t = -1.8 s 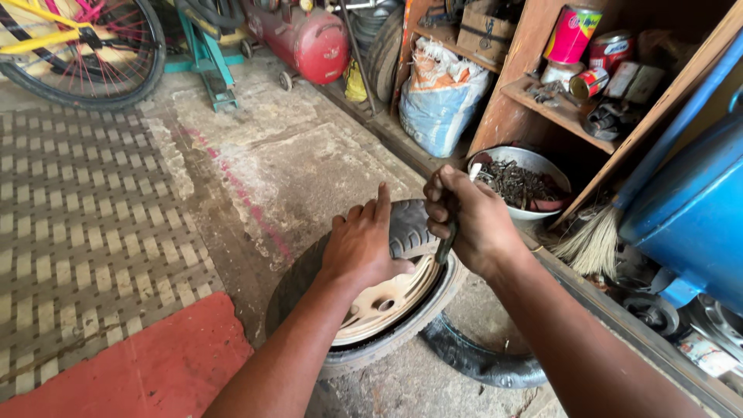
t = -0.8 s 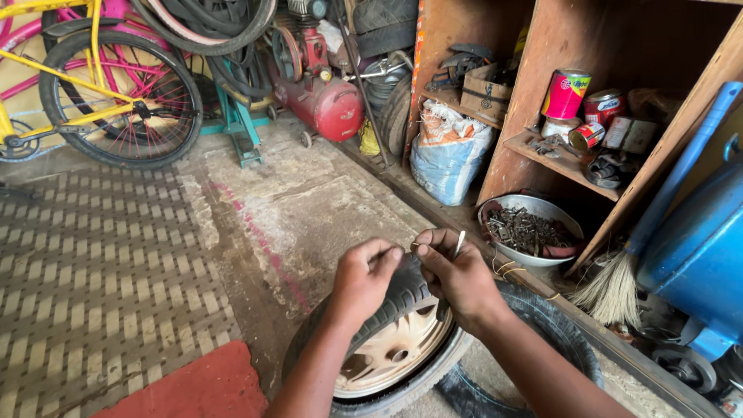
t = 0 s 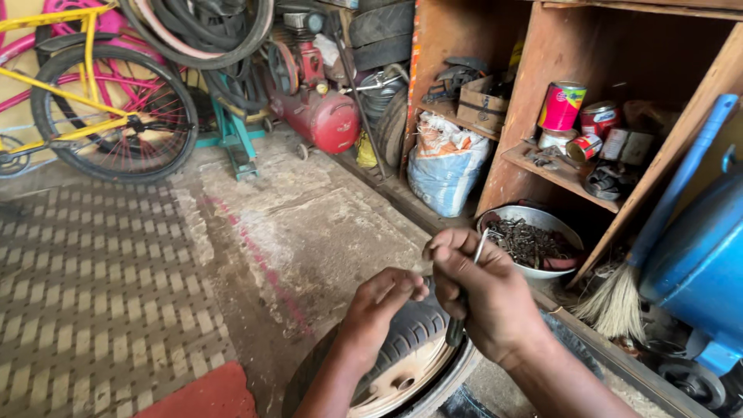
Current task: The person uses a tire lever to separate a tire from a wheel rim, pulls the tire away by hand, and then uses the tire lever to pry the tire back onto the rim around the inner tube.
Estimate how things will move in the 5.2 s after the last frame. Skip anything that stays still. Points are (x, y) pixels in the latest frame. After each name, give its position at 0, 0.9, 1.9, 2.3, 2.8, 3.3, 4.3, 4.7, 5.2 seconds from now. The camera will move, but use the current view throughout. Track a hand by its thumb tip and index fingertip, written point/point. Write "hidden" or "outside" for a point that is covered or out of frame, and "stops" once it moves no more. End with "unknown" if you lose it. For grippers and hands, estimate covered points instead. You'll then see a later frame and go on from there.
black tire on beige wheel rim: (385, 366) (385, 366) (385, 366) (385, 366) (385, 366) (403, 379) (363, 388) (356, 361) (376, 347)
metal tire lever tool: (467, 288) (456, 288) (462, 281) (478, 281) (508, 279) (723, 306) hidden hidden outside
left hand: (410, 283)/(420, 290) (411, 274)/(413, 276) (407, 278)/(412, 282) (416, 276)/(421, 281) (420, 280)/(425, 283) (446, 315)/(413, 277) (391, 347)/(348, 283) (371, 316)/(327, 261) (355, 358)/(320, 274)
right hand: (443, 248)/(436, 249) (421, 277)/(420, 269) (436, 260)/(432, 254) (474, 239)/(466, 230) (496, 230)/(483, 228) (661, 278)/(664, 261) (448, 410)/(456, 405) (429, 302)/(401, 316) (403, 317)/(361, 292)

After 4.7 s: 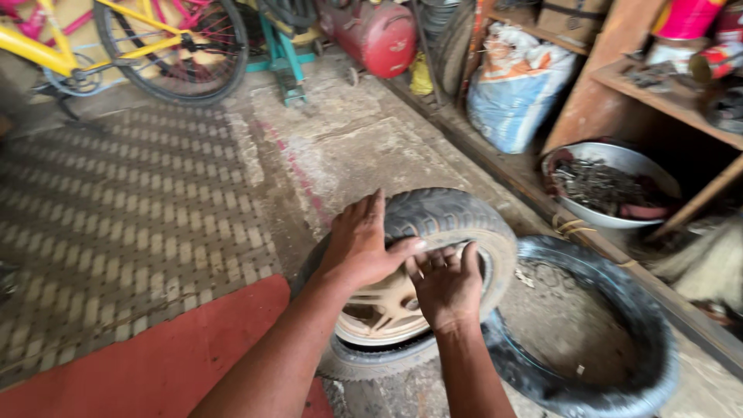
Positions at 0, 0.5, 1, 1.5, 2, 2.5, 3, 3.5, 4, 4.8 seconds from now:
black tire on beige wheel rim: (401, 284) (422, 273) (378, 282) (385, 282) (387, 284) (399, 280) (404, 279) (400, 280) (399, 273) (389, 291)
left hand: (418, 243)/(376, 185) (399, 280)/(368, 198) (375, 225)/(344, 197) (374, 266)/(332, 208) (390, 264)/(365, 191) (381, 264)/(347, 210) (378, 271)/(347, 212) (383, 264)/(349, 209) (386, 245)/(353, 202) (404, 220)/(379, 196)
right hand: (482, 236)/(450, 248) (451, 249)/(410, 223) (441, 225)/(402, 209) (393, 258)/(358, 243) (409, 257)/(389, 241) (427, 258)/(384, 234) (428, 247)/(390, 230) (466, 239)/(418, 216) (350, 292)/(343, 273) (413, 271)/(363, 252)

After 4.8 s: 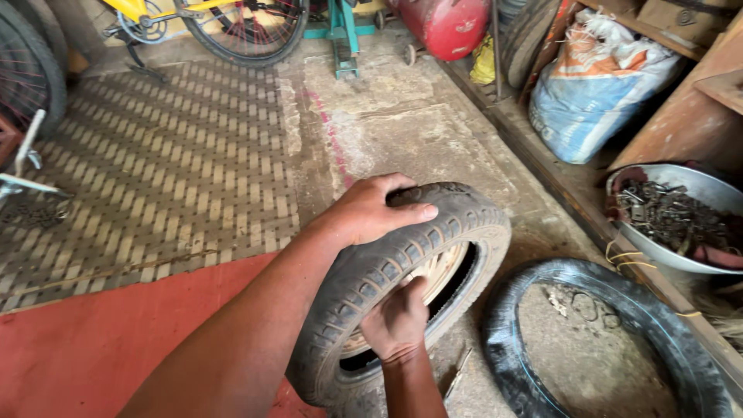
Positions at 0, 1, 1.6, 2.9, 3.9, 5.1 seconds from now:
black tire on beige wheel rim: (401, 293) (405, 294) (421, 298) (394, 269) (430, 298) (485, 312)
black rubber inner tube: (601, 348) (601, 348) (601, 348) (601, 348) (734, 295) (536, 357)
left hand: (432, 216)/(410, 183) (401, 228)/(367, 201) (430, 250)/(396, 198) (347, 214)/(320, 196) (404, 304)/(390, 317) (527, 305)/(500, 236)
right hand: (432, 275)/(381, 242) (405, 269)/(366, 250) (443, 271)/(399, 249) outside outside outside

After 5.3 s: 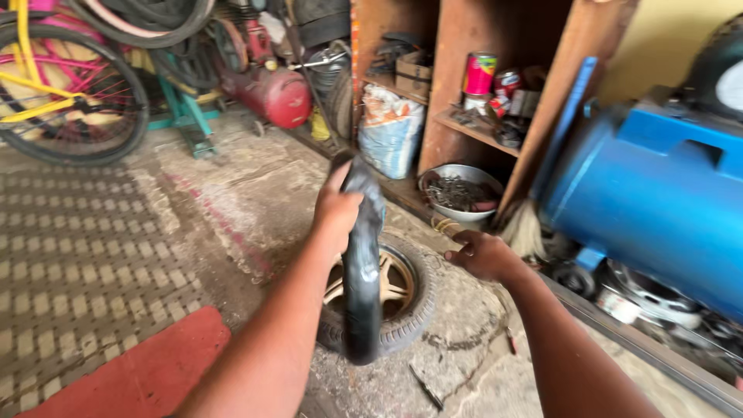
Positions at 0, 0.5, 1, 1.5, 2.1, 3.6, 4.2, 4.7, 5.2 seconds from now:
black rubber inner tube: (361, 255) (365, 177) (372, 182) (365, 280) (353, 290) (351, 271) (343, 268) (344, 265) (347, 273)
left hand: (362, 197)/(355, 163) (308, 147)/(311, 113) (314, 199)/(300, 178) (325, 290)/(302, 285) (323, 294)/(294, 287) (288, 257)/(252, 253) (346, 301)/(329, 316) (352, 281)/(353, 288) (286, 281)/(273, 277)
right hand: (445, 255)/(457, 237) (444, 216)/(437, 223) (463, 198)/(459, 193) (407, 287)/(430, 278) (402, 293)/(424, 292) (419, 250)/(439, 242) (403, 264)/(425, 247) (382, 252)/(399, 219) (401, 274)/(417, 285)

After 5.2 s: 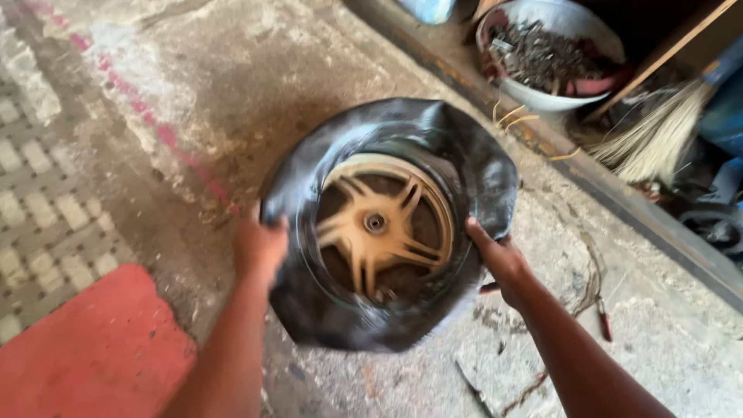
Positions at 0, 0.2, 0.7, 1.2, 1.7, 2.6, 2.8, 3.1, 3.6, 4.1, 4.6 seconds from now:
black tire on beige wheel rim: (375, 225) (375, 225) (375, 225) (375, 225) (375, 225) (375, 225) (355, 231) (366, 225) (401, 214) (394, 209) (394, 209)
black rubber inner tube: (388, 225) (373, 222) (371, 220) (368, 198) (366, 192) (362, 193) (363, 193) (372, 185) (399, 183) (408, 167) (402, 159)
left hand: (287, 219)/(267, 206) (244, 208)/(234, 203) (379, 359)/(357, 343) (348, 357)/(356, 291) (338, 334)/(346, 300) (325, 361)/(332, 315) (323, 357)/(331, 314) (353, 350)/(363, 300) (321, 208)/(302, 176) (346, 238)/(343, 211) (300, 277)/(337, 232)
right hand: (474, 228)/(488, 237) (464, 237)/(482, 255) (409, 329)/(391, 286) (399, 264)/(395, 244) (405, 367)/(391, 276) (391, 373)/(378, 292) (396, 363)/(378, 305) (419, 343)/(386, 304) (461, 317)/(474, 291) (361, 263)/(361, 239) (352, 263)/(363, 246)

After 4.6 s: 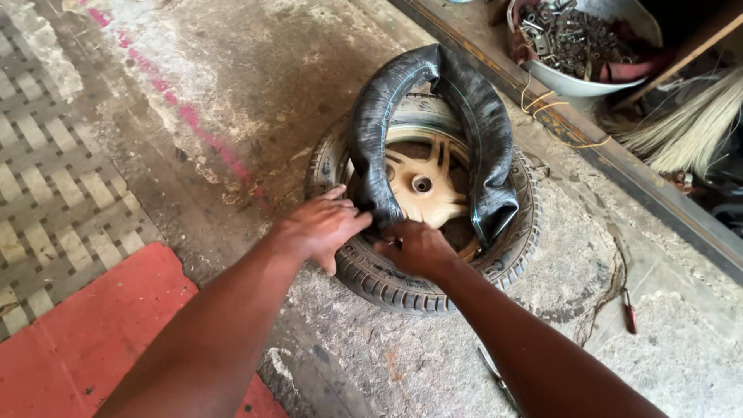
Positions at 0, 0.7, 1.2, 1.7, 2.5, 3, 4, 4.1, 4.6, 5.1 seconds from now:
black tire on beige wheel rim: (421, 195) (421, 195) (430, 204) (428, 208) (452, 248) stops
black rubber inner tube: (432, 145) (434, 155) (438, 157) (426, 163) (412, 249) (449, 210) (438, 197) (440, 198) (431, 207) (431, 209)
left hand: (324, 268)/(361, 221) (329, 289)/(377, 220) (333, 292)/(364, 212) (385, 338)/(385, 247) (359, 250)/(315, 223) (389, 266)/(434, 246) (379, 351)/(424, 275) (381, 352)/(428, 277) (380, 362)/(398, 310) (463, 404)/(469, 328)
right hand: (378, 255)/(387, 237) (376, 278)/(402, 226) (364, 300)/(381, 254) (413, 339)/(394, 282) (483, 354)/(471, 290) (425, 367)/(455, 277) (455, 381)/(456, 332) (455, 384)/(455, 341) (460, 400)/(453, 333) (516, 410)/(488, 333)

